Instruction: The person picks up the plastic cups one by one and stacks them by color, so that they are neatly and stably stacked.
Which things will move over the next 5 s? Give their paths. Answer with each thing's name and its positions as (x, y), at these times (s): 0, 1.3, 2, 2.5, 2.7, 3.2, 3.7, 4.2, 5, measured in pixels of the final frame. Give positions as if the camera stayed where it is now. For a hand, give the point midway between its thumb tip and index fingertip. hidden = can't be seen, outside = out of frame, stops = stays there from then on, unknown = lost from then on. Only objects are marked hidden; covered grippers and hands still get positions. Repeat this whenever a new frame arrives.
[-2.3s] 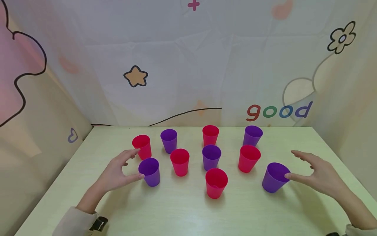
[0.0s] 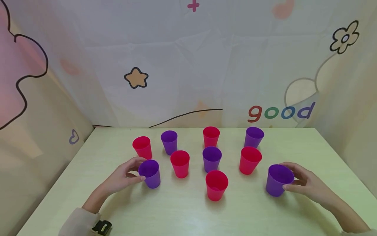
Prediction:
purple plastic cup: (279, 180) (275, 174) (263, 167) (253, 164) (248, 162) (238, 160) (226, 158) (214, 156) (194, 154)
right hand: (277, 171) (274, 165) (264, 159) (254, 154) (250, 152) (240, 150) (228, 149) (216, 148) (197, 146)

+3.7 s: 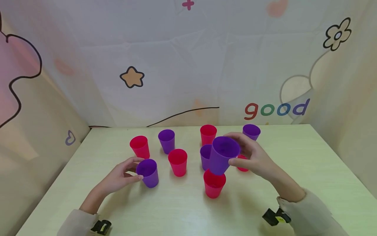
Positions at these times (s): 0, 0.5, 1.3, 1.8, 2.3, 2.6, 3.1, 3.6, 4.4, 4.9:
purple plastic cup: (223, 155) (211, 154) (192, 152) (173, 155) (163, 156) (158, 156) (155, 155) (150, 154) (146, 162) (147, 164)
right hand: (225, 146) (214, 145) (194, 144) (175, 150) (167, 150) (163, 149) (159, 148) (155, 148) (150, 155) (151, 158)

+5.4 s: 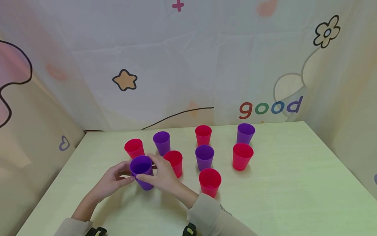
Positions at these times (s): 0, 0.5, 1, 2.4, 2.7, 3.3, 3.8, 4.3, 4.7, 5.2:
right hand: (146, 162) (147, 163) (148, 163) (155, 158) (161, 156) (172, 155) (185, 156) (198, 152) (204, 150) (205, 147)

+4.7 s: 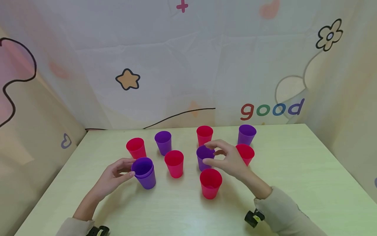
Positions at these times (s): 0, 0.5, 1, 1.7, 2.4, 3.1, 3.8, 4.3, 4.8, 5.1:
purple plastic cup: (205, 157) (205, 157) (205, 157) (206, 157) (205, 157) (207, 153) (208, 150) (206, 148) (205, 146) (200, 145)
right hand: (205, 150) (207, 147) (208, 148) (206, 150) (206, 150) (208, 145) (209, 142) (209, 139) (207, 137) (203, 136)

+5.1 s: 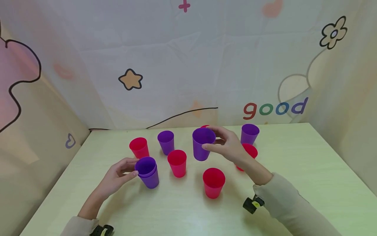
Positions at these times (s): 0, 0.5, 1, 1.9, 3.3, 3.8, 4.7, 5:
purple plastic cup: (203, 144) (195, 145) (188, 145) (171, 147) (153, 152) (146, 153) (144, 156) (144, 158)
right hand: (206, 135) (198, 135) (190, 136) (175, 138) (157, 142) (151, 144) (149, 148) (149, 150)

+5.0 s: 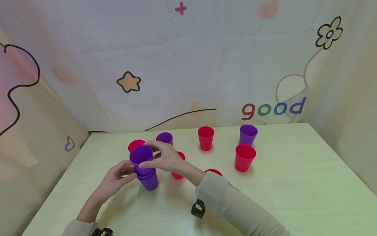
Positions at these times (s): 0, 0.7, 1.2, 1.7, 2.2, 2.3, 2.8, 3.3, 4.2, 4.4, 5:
right hand: (147, 152) (146, 158) (148, 160) (148, 161) (151, 156) (152, 156) (156, 156) (164, 155) (184, 154) (191, 153) (210, 152)

